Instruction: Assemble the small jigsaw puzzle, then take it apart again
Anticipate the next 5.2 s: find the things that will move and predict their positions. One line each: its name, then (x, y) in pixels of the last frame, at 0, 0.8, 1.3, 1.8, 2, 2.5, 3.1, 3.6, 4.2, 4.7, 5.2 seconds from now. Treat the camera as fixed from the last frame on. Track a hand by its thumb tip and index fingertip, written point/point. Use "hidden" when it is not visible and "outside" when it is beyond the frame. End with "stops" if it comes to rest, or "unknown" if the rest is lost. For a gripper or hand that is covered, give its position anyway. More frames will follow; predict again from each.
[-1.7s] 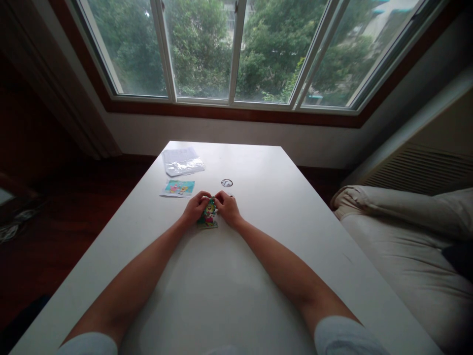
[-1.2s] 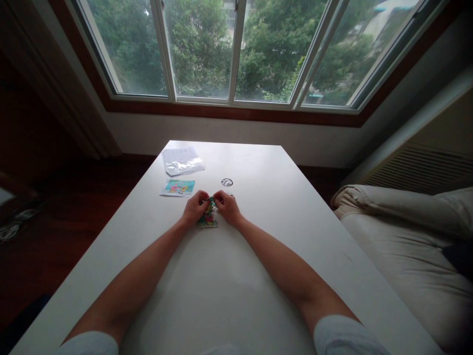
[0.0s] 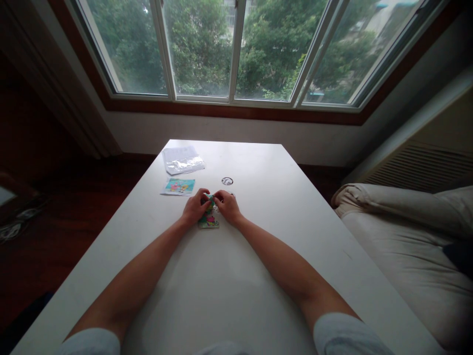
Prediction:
right hand: (215, 199)/(214, 199) (214, 198)/(212, 198) (214, 198)/(213, 199) (215, 197)/(216, 198) (216, 197)/(216, 197) (213, 200)/(213, 200) (212, 200)/(211, 201) (212, 201)/(211, 202) (205, 210)/(211, 210) (206, 210)/(210, 210) (215, 200)/(215, 201)

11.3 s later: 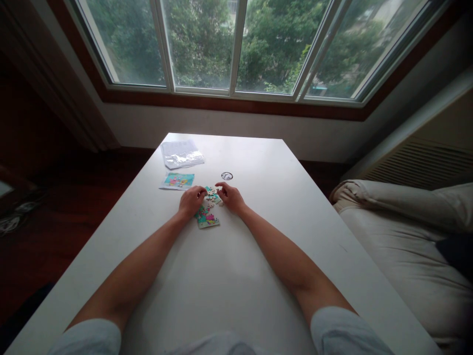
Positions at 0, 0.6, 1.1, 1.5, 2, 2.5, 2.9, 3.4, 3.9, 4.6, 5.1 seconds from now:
right hand: (219, 192)/(216, 187) (214, 199)/(217, 195) (216, 198)/(212, 196) (213, 200)/(214, 195) (214, 200)/(213, 197) (213, 201)/(213, 197) (214, 202)/(214, 199) (215, 200)/(213, 198) (216, 197)/(216, 196) (216, 196)/(216, 196) (217, 196)/(213, 194)

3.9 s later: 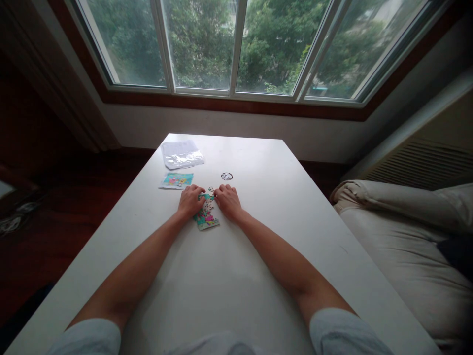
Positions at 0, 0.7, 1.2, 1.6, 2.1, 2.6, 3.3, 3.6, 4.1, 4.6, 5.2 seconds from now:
left hand: (203, 197)/(206, 193) (203, 198)/(205, 195) (206, 198)/(209, 197) (205, 200)/(209, 198) (206, 197)/(208, 196) (204, 197)/(207, 192) (207, 196)/(208, 193) (207, 196)/(209, 194) (208, 198)/(209, 196) (199, 192)/(203, 191) (198, 204)/(199, 201)

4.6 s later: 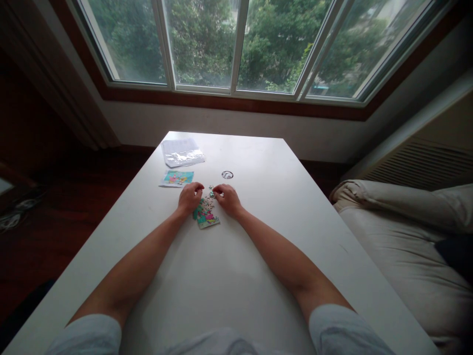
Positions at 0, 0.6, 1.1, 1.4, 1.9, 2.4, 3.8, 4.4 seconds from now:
left hand: (201, 190)/(204, 190) (199, 202)/(200, 199) (199, 196)/(202, 194) (193, 202)/(193, 198) (192, 199)/(192, 199) (206, 192)/(207, 192) stops
right hand: (215, 193)/(214, 192) (217, 192)/(215, 193) (217, 193)/(215, 193) (216, 193)/(215, 194) (214, 194)/(213, 195) (212, 194)/(213, 195) (210, 195)/(210, 195) (207, 199)/(207, 201)

